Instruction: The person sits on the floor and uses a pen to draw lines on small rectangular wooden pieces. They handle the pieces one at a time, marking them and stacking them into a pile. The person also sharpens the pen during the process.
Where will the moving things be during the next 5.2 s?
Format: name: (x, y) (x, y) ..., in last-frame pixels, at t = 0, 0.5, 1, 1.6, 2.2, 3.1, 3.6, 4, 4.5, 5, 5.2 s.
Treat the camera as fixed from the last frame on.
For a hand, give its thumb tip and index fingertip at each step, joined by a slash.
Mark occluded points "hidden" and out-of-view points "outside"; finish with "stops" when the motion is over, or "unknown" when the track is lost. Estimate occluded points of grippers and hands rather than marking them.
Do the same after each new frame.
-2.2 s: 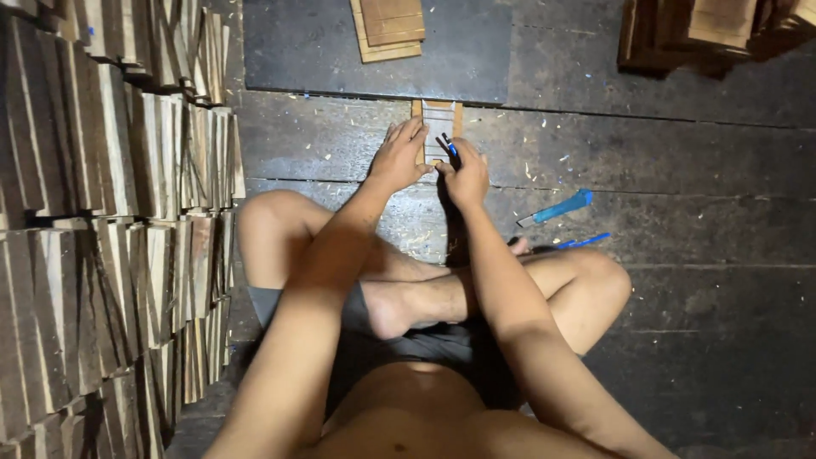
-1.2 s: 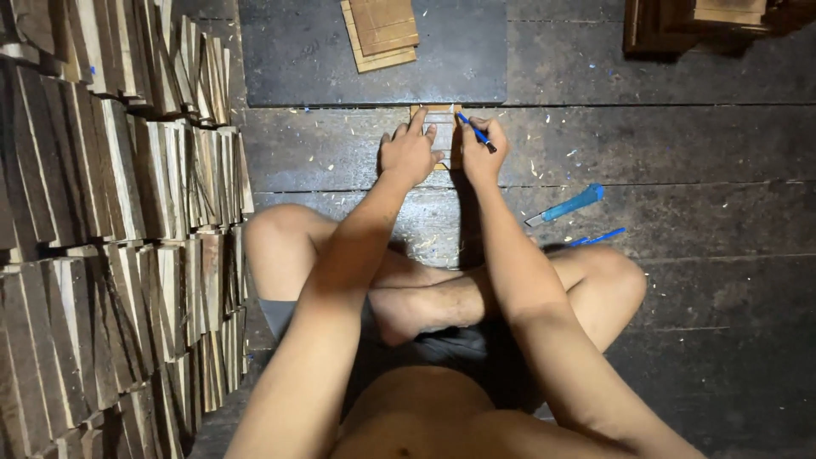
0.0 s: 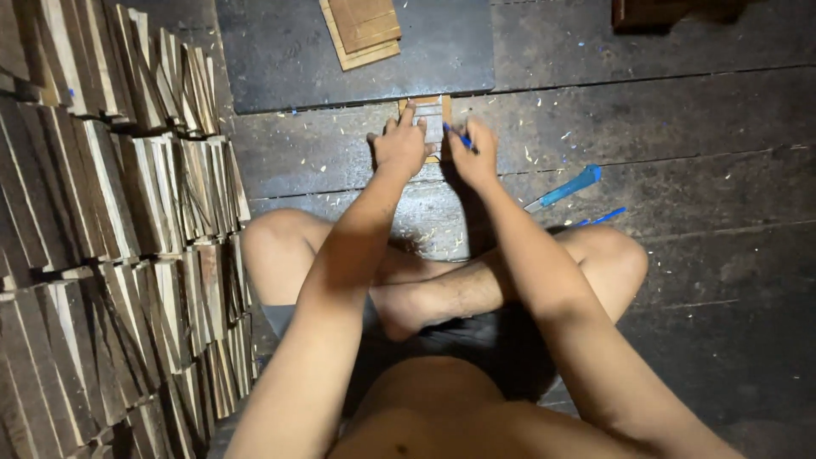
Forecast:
blue pencil: (462, 138) (493, 134) (427, 114) (409, 109) (425, 120) (466, 91) (459, 182) (447, 180) stops
left hand: (434, 147)/(423, 124) (436, 139)/(433, 124) (459, 151)/(451, 132) (463, 151)/(463, 154) (474, 156)/(471, 145) (466, 179)/(458, 156) (427, 145)/(391, 116) stops
right hand: (451, 133)/(462, 140) (479, 129)/(488, 127) (416, 131)/(421, 125) (406, 132)/(414, 124) (419, 140)/(428, 132) (446, 88)/(459, 94) (449, 178)/(460, 184) (437, 174)/(451, 184) (439, 178)/(449, 187) (442, 176)/(449, 184) (445, 179)/(453, 187)

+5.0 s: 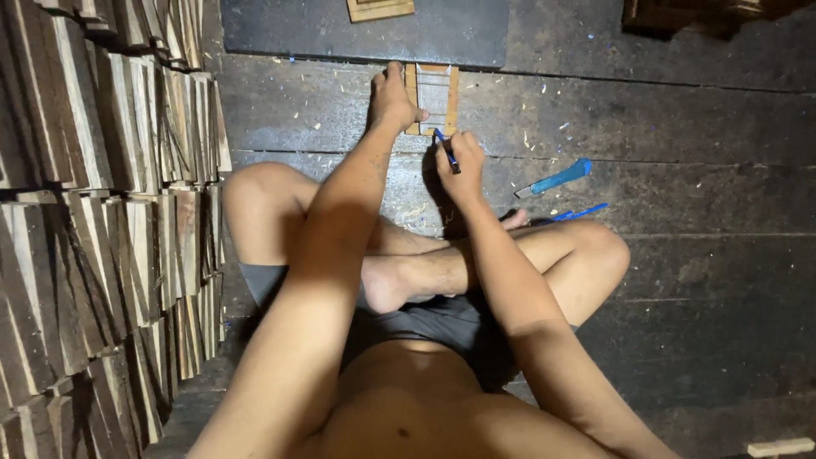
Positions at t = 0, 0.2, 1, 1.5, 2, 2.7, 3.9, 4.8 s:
blue pencil: (447, 150) (449, 152) (441, 157) (451, 153) (465, 114) (454, 58) (451, 54) (500, 134)
gray lined template: (433, 98) (433, 98) (433, 98) (433, 98) (433, 98) (433, 98) (433, 98) (491, 128)
left hand: (425, 115)/(400, 70) (426, 116)/(400, 72) (429, 115)/(404, 73) (430, 117)/(402, 74) (427, 115)/(404, 73) (425, 115)/(397, 72) (423, 114)/(400, 74) (457, 127)/(416, 82)
right hand: (444, 145)/(450, 155) (447, 149)/(454, 157) (434, 152)/(449, 161) (445, 148)/(456, 157) (460, 109)/(472, 121) (443, 61)/(457, 60) (434, 58)/(450, 57) (478, 147)/(507, 136)

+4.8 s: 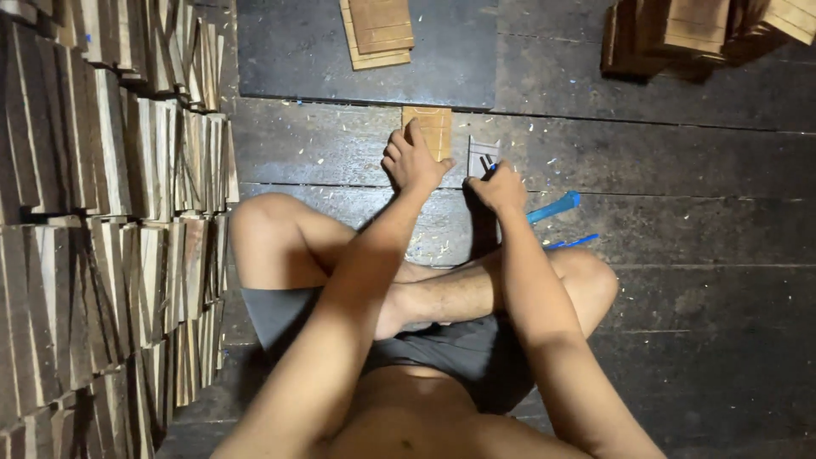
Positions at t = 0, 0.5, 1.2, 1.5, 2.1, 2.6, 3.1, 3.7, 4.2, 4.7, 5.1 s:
blue pencil: (491, 168) (520, 149) (703, 36) (649, 77) (494, 172) (464, 157) (430, 143) (441, 199) (428, 155) (428, 163) (429, 174)
gray lined template: (482, 162) (486, 167) (485, 166) (485, 166) (483, 165) (453, 151) (419, 136) (419, 143) stops
rectangular wooden piece: (427, 135) (425, 139) (378, 16) (382, 36) stops
rectangular wooden piece: (697, 23) (697, 23) (704, 7) (636, 31) (413, 152) (414, 144) stops
blue utility knife: (551, 209) (551, 209) (551, 209) (551, 209) (551, 209) (551, 209) (551, 209) (551, 209) (518, 199) (481, 187) (447, 176)
left hand: (451, 162)/(412, 122) (445, 169)/(417, 133) (420, 50)/(363, 10) (459, 104)/(420, 82) (412, 171)/(399, 140) (413, 182)/(399, 131) (401, 178)/(396, 131) (430, 192)/(423, 187) (416, 190)/(399, 151) (427, 169)/(437, 156) (423, 179)/(432, 163)
right hand: (470, 180)/(498, 170) (500, 154)/(515, 154) (655, 40)/(723, 15) (612, 67)/(669, 54) (456, 191)/(495, 168) (437, 172)/(460, 156) (402, 158)/(429, 141) (442, 210)/(449, 180) (537, 224)/(528, 198) (454, 179)/(443, 157) (438, 185)/(439, 153)

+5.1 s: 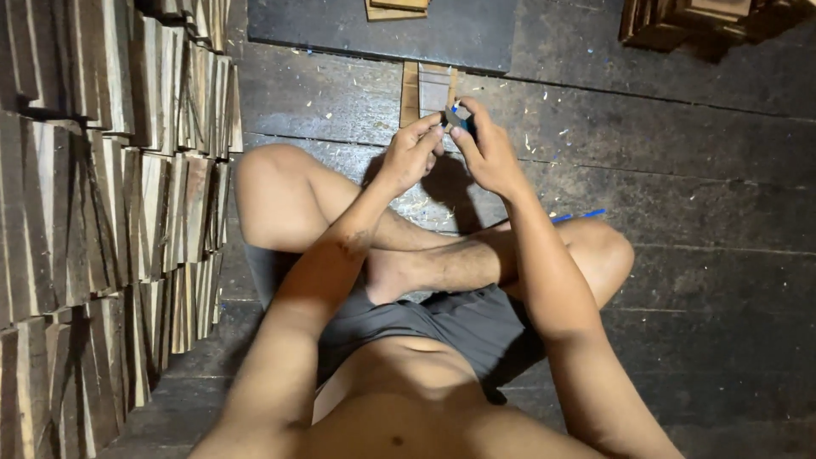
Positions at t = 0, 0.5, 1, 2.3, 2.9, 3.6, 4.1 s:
blue pencil: (442, 125) (442, 128) (439, 130) (437, 135) (439, 134) (429, 152) (437, 146)
blue utility knife: (463, 122) (465, 127) (463, 131) (460, 134) (463, 136) (469, 133) (460, 139)

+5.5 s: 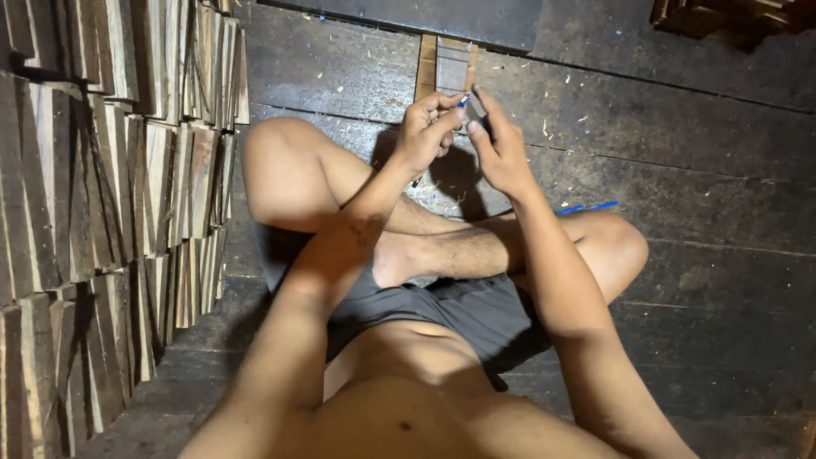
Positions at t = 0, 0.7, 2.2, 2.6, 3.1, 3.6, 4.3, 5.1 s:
blue pencil: (447, 129) (455, 124) (449, 130) (448, 137) (453, 136) (448, 137) (444, 145) (452, 138)
blue utility knife: (482, 121) (481, 124) (489, 110) (481, 126) (483, 114) (483, 128) (500, 122) (480, 125)
left hand: (462, 111)/(465, 106) (467, 121)/(470, 115) (468, 116)/(462, 123) (466, 121)/(470, 106) (473, 122)/(468, 127) (469, 122)/(472, 118) (469, 120)/(474, 112) (468, 124)/(474, 105)
right hand: (472, 123)/(476, 89) (468, 124)/(475, 87) (486, 110)/(486, 84) (470, 126)/(479, 88) (481, 117)/(481, 88) (469, 127)/(477, 89) (491, 118)/(495, 87) (469, 126)/(472, 97)

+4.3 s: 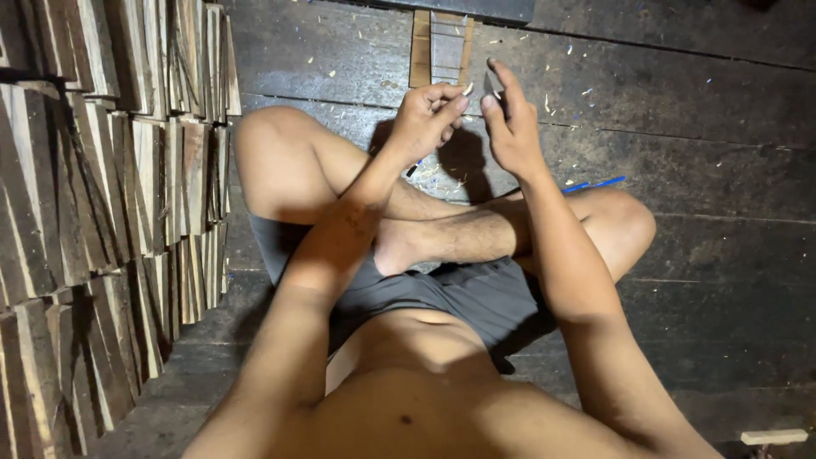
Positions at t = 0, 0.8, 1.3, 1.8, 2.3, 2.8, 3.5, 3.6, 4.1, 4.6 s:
blue utility knife: (498, 101) (478, 106) stops
right hand: (488, 97)/(491, 64) (466, 107)/(468, 76) (466, 114)/(472, 73) (467, 107)/(466, 76) (472, 110)/(475, 71) (466, 114)/(469, 78) (469, 110)/(472, 79) (471, 107)/(467, 84) (469, 112)/(474, 74) (469, 109)/(470, 78)

